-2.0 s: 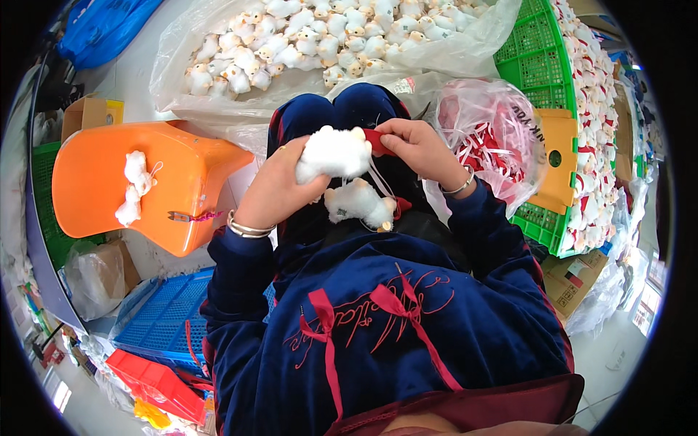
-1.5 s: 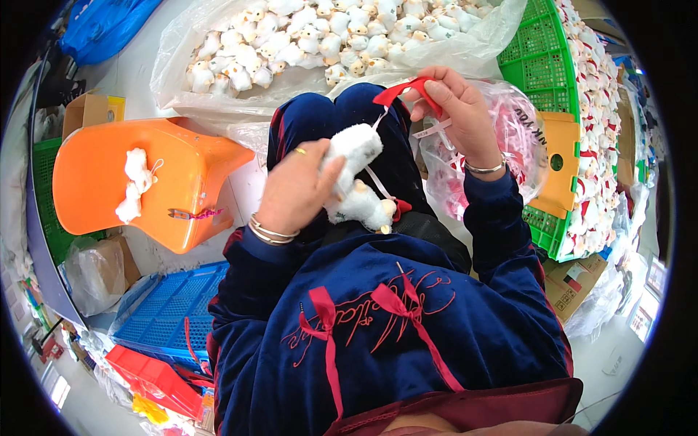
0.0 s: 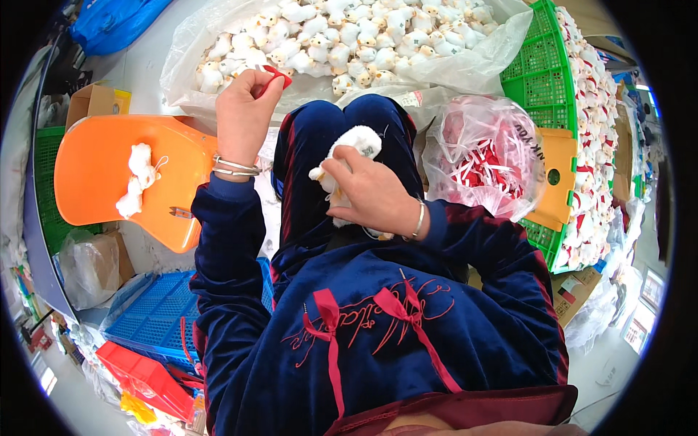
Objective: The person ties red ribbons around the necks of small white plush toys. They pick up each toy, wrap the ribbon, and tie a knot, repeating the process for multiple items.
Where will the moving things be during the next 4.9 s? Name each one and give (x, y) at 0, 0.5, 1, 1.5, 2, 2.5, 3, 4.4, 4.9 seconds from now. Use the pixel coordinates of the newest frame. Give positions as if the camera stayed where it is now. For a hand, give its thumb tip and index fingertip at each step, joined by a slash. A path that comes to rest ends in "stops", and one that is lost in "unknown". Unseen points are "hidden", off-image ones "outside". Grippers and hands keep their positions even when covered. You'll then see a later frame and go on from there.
white plush goat toy: (349, 153) (347, 140) (355, 153) (344, 142) (339, 134) (341, 134) (343, 132) (350, 131) (354, 135)
small red cape with pale ribbon ties: (275, 77) (308, 37) (364, 116) (366, 119) (379, 123) (369, 123) (359, 117) (351, 107) (341, 108)
left hand: (278, 81)/(271, 82) (307, 83)/(313, 71) (348, 164)/(350, 136) (337, 147)/(342, 142) (340, 138)/(335, 139) (342, 140)/(333, 138) (343, 139)/(323, 150) (346, 113)/(349, 118) (360, 115)/(360, 112)
right hand: (334, 212)/(331, 174) (357, 177)/(342, 149) (360, 171)/(358, 138) (373, 118)/(364, 128) (367, 132)/(368, 120) (372, 116)/(374, 124) (361, 122)/(362, 122) (359, 120)/(358, 114) (361, 111)/(356, 108)

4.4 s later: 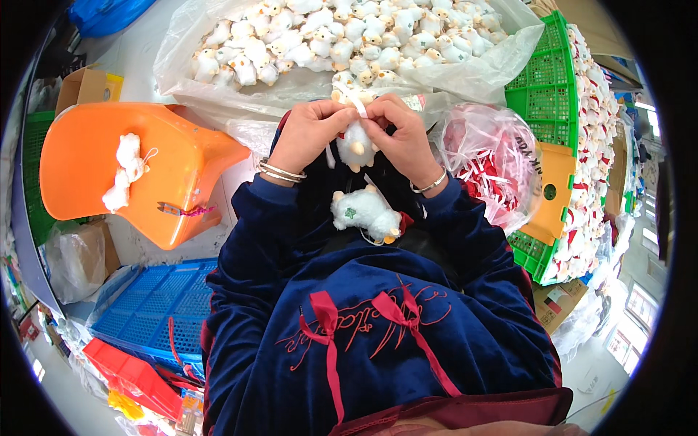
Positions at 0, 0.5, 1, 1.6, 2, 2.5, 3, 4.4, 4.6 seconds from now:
white plush goat toy: (353, 134) (358, 139) (362, 137) (366, 140) (371, 133) (369, 135) (368, 134) (365, 136) (360, 138)
small red cape with pale ribbon ties: (357, 109) (346, 109) (354, 114) (373, 112) (378, 113) (376, 115) (378, 115) (379, 128) (352, 130)
left hand: (351, 115)/(353, 119) (365, 118)/(365, 114) (364, 120)/(358, 118) (368, 124)/(364, 120) (371, 131)/(368, 126) (367, 124)/(362, 119) (365, 118)/(363, 111) (358, 134)/(351, 136) (349, 132)/(344, 130)
right hand: (364, 123)/(364, 118) (368, 115)/(363, 111) (371, 117)/(366, 108) (389, 93)/(384, 98) (392, 99)/(383, 89) (397, 108)/(383, 104) (380, 123)/(378, 127) (390, 103)/(391, 110) (370, 124)/(376, 119)

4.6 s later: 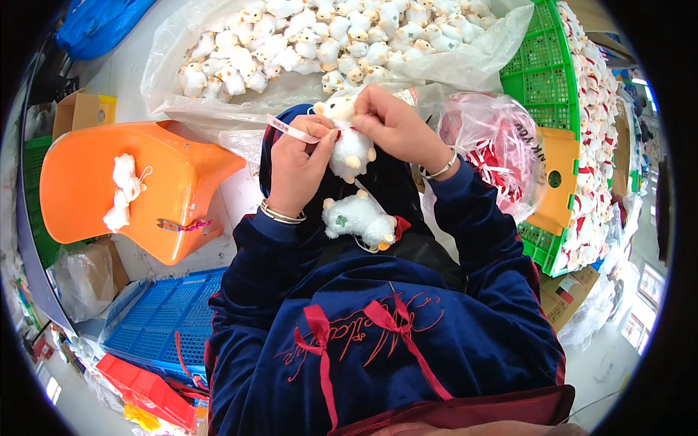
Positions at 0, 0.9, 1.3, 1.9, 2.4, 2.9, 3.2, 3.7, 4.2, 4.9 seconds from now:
white plush goat toy: (347, 141) (346, 137) (342, 141) (339, 142) (344, 135) (348, 139) (351, 142) (353, 145) (359, 145) (367, 141)
small red cape with pale ribbon ties: (337, 133) (337, 132) (334, 131) (331, 135) (351, 147) (354, 137) (358, 132) (359, 127) (366, 129) (377, 123)
left hand: (334, 136)/(329, 134) (336, 147)/(332, 142) (327, 143)/(328, 137) (332, 138)/(330, 138) (339, 140)/(344, 151) (352, 147)/(350, 148) (349, 138)/(351, 137) (352, 131)/(352, 132) (361, 133)/(364, 124) (371, 130)/(372, 120)
right hand: (356, 125)/(362, 119) (356, 152)/(362, 130) (343, 156)/(349, 133) (343, 156)/(349, 138) (351, 143)/(357, 133) (354, 140)/(359, 132) (360, 134)/(362, 129) (363, 128)/(361, 134) (374, 121)/(366, 130) (383, 117)/(376, 118)

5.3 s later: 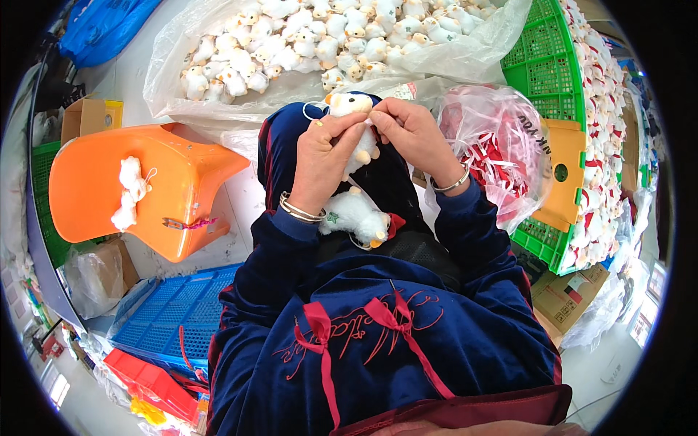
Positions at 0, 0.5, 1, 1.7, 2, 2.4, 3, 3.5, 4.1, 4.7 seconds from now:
white plush goat toy: (360, 136) (360, 137) (359, 130) (349, 135) (346, 136) (346, 137) (349, 135) (351, 138) stops
small red cape with pale ribbon ties: (369, 121) (364, 118) (366, 118) (360, 127) (356, 125) (355, 127) (360, 129) (364, 129) (364, 123) (362, 123)
left hand: (361, 127)/(364, 116) (361, 128)/(362, 120) (363, 126)/(361, 124) (348, 134)/(345, 132) (347, 135)/(343, 135) (341, 135)/(335, 136) (352, 131)/(347, 133) (356, 133)/(353, 132) (358, 131)/(358, 127) (358, 131)/(358, 125)
right hand: (372, 117)/(371, 124) (369, 119)/(371, 120) (368, 72)/(367, 75) (366, 109)/(366, 126) (357, 110)/(359, 120) (347, 108)/(353, 113) (369, 175)/(362, 172) (364, 144)/(361, 121) (368, 128)/(365, 112) (365, 126)/(358, 119)

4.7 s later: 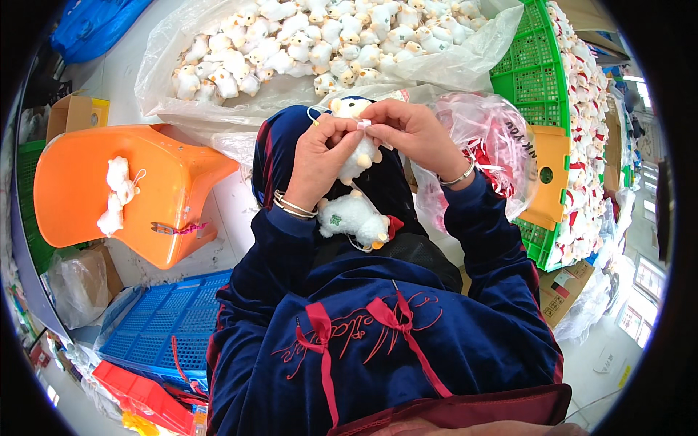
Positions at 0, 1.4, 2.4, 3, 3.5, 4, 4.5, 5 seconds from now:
small red cape with pale ribbon ties: (364, 126) (363, 126) (360, 127) (358, 129) (362, 132) (359, 134) (354, 138) (354, 143)
left hand: (359, 135)/(360, 128) (362, 136)/(360, 133) (356, 130)/(355, 131) (352, 135)/(352, 133) (357, 136)/(355, 129) (353, 137)/(345, 135) (346, 132)/(340, 137) (357, 154)/(344, 145)
right hand: (368, 130)/(361, 123) (367, 128)/(366, 125) (365, 135)/(370, 129) (365, 136)/(365, 128) (366, 136)/(367, 128) (369, 137)/(372, 128) (423, 90)/(423, 82) (377, 118)/(367, 130)

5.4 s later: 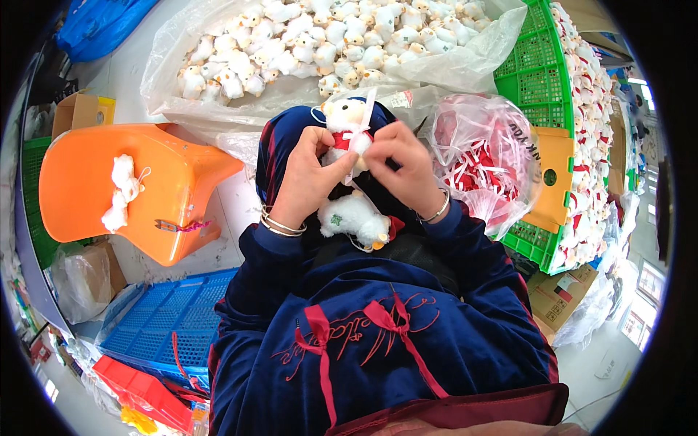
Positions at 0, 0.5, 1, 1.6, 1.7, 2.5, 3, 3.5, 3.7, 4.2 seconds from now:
white plush goat toy: (348, 135) (333, 116) (329, 114) (332, 131) (329, 132) (332, 128) (331, 137) (330, 144) (327, 146) (323, 136)
small red cape with pale ribbon ties: (344, 141) (332, 132) (331, 124) (327, 148) (324, 149) (336, 144) (338, 161) (338, 171) (334, 172) (331, 159)
left hand: (353, 158)/(333, 147) (344, 147)/(324, 136) (340, 125)/(323, 135) (340, 151)/(320, 147) (335, 151)/(318, 151) (326, 150)/(322, 151) (329, 165)/(326, 169) (323, 166)/(326, 170) (317, 163)/(324, 165) (319, 155)/(321, 158)
right hand: (368, 155)/(370, 150) (349, 119)/(350, 113) (351, 158)/(346, 151) (347, 131)/(350, 138) (344, 138)/(348, 141) (352, 137)/(350, 136) (358, 149)/(359, 147) (352, 163)/(351, 167) (346, 164)/(346, 166) (341, 150)/(341, 149)

